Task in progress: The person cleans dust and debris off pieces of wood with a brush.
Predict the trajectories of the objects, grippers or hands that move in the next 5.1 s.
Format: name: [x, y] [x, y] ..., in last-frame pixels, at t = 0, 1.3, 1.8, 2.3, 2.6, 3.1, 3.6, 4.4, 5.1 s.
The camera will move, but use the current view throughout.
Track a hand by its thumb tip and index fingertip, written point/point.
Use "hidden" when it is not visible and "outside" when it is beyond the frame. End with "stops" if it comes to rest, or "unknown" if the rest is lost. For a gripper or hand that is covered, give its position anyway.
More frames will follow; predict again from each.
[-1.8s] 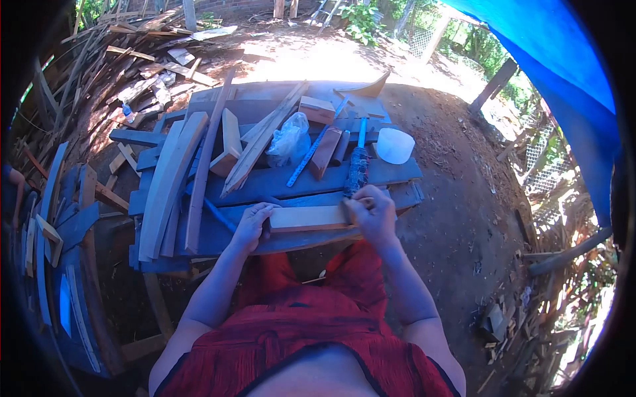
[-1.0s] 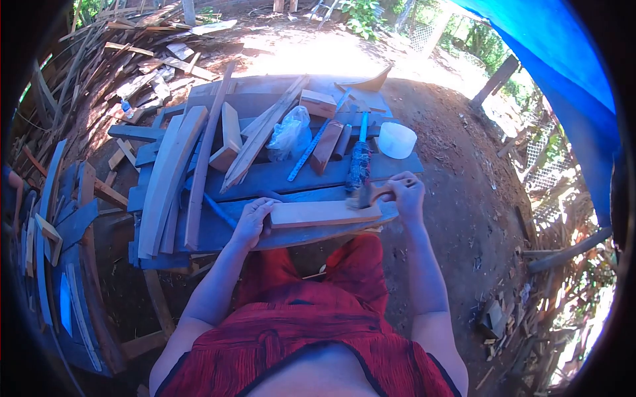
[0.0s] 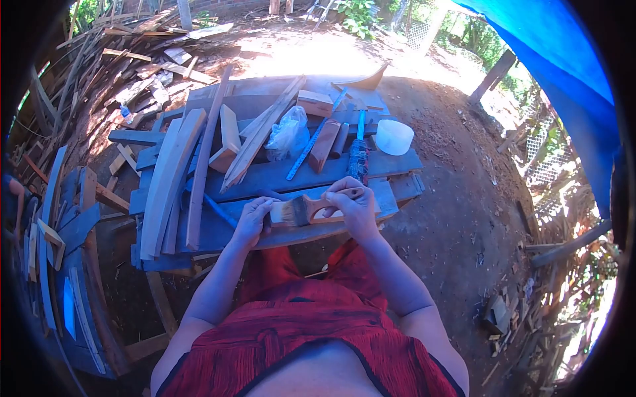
wooden-handled paintbrush: [311, 207] [335, 218] [336, 218] [397, 211] [388, 205] [330, 205] [329, 203] [394, 195] [314, 197]
right hand: [330, 193]/[331, 194] [344, 218]/[347, 217] [354, 217]/[352, 215] [410, 205]/[409, 208] [391, 200]/[392, 200] [337, 198]/[338, 198] [352, 189]/[350, 190] [401, 187]/[403, 188] [330, 186]/[331, 188]

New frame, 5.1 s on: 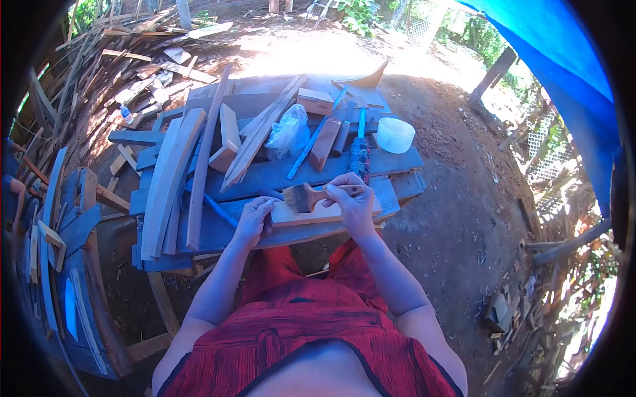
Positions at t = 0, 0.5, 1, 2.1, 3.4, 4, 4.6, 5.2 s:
wooden-handled paintbrush: [314, 197] [386, 192] [362, 200] [394, 209] [388, 213] [363, 203] [330, 202] [394, 192]
right hand: [331, 185]/[332, 187] [397, 185]/[399, 188] [371, 197]/[374, 197] [405, 202]/[404, 204] [400, 203]/[400, 204] [366, 198]/[369, 198] [348, 193]/[348, 192] [406, 185]/[407, 188]

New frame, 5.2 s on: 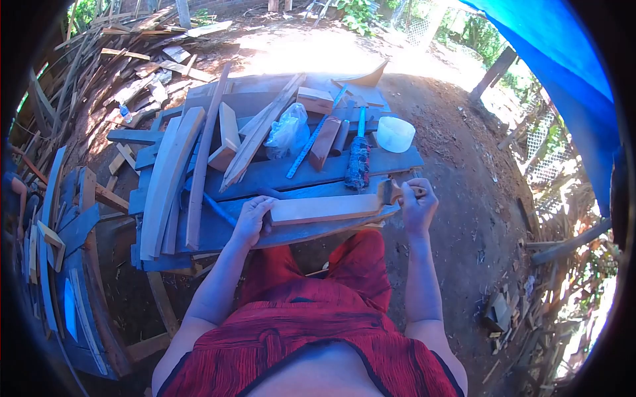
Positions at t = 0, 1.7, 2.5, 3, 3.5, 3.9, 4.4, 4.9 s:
wooden-handled paintbrush: [395, 192] [361, 209] [365, 209] [397, 200] [387, 198] [349, 200] [342, 203] [397, 198]
right hand: [406, 185]/[408, 187] [374, 201]/[375, 201] [383, 197]/[383, 199] [408, 192]/[409, 194] [392, 191]/[394, 192] [357, 197]/[358, 197] [364, 194]/[364, 196] [408, 191]/[409, 195]

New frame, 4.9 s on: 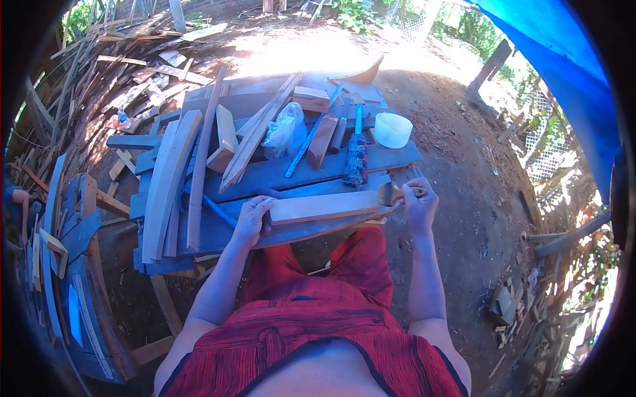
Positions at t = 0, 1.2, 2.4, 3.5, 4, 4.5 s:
wooden-handled paintbrush: [396, 194] [337, 214] [386, 210] [351, 212] [396, 206] [390, 203]
right hand: [406, 186]/[407, 190] [356, 204]/[356, 204] [391, 201]/[395, 203] [369, 200]/[369, 200] [407, 197]/[408, 199] [396, 196]/[398, 197]

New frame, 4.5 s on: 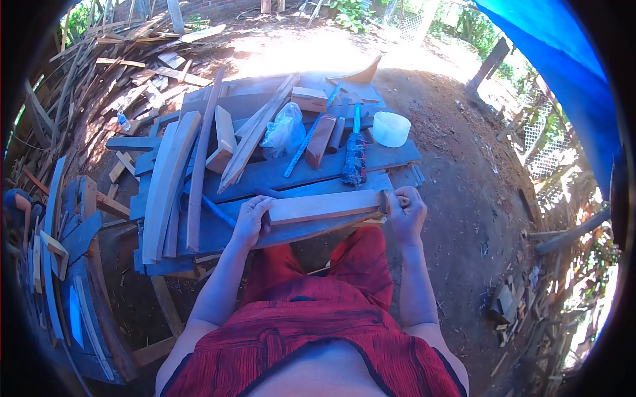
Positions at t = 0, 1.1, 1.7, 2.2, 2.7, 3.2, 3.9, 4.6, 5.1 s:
wooden-handled paintbrush: [389, 201] [343, 203] [394, 197] [383, 197] [338, 203] [331, 209] [376, 200] [351, 207] [401, 198]
right hand: [394, 194]/[397, 196] [365, 191]/[365, 192] [407, 187]/[407, 190] [387, 190]/[389, 191] [343, 201]/[346, 202] [349, 199]/[350, 200] [395, 190]/[395, 191] [372, 195]/[372, 197] [415, 189]/[414, 193]

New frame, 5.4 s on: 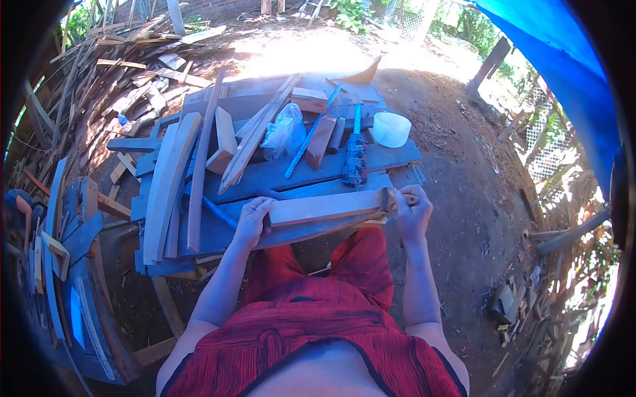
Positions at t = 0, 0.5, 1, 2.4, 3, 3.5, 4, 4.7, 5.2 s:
wooden-handled paintbrush: [393, 200] [350, 205] [325, 215] [388, 202] [332, 216] [359, 209] [398, 203] [291, 213] [396, 205]
right hand: [400, 193]/[403, 195] [355, 201]/[358, 202] [348, 201]/[348, 202] [392, 194]/[396, 196] [345, 208]/[346, 209] [378, 200]/[379, 199] [406, 200]/[407, 201] [307, 209]/[308, 207] [412, 198]/[412, 198]

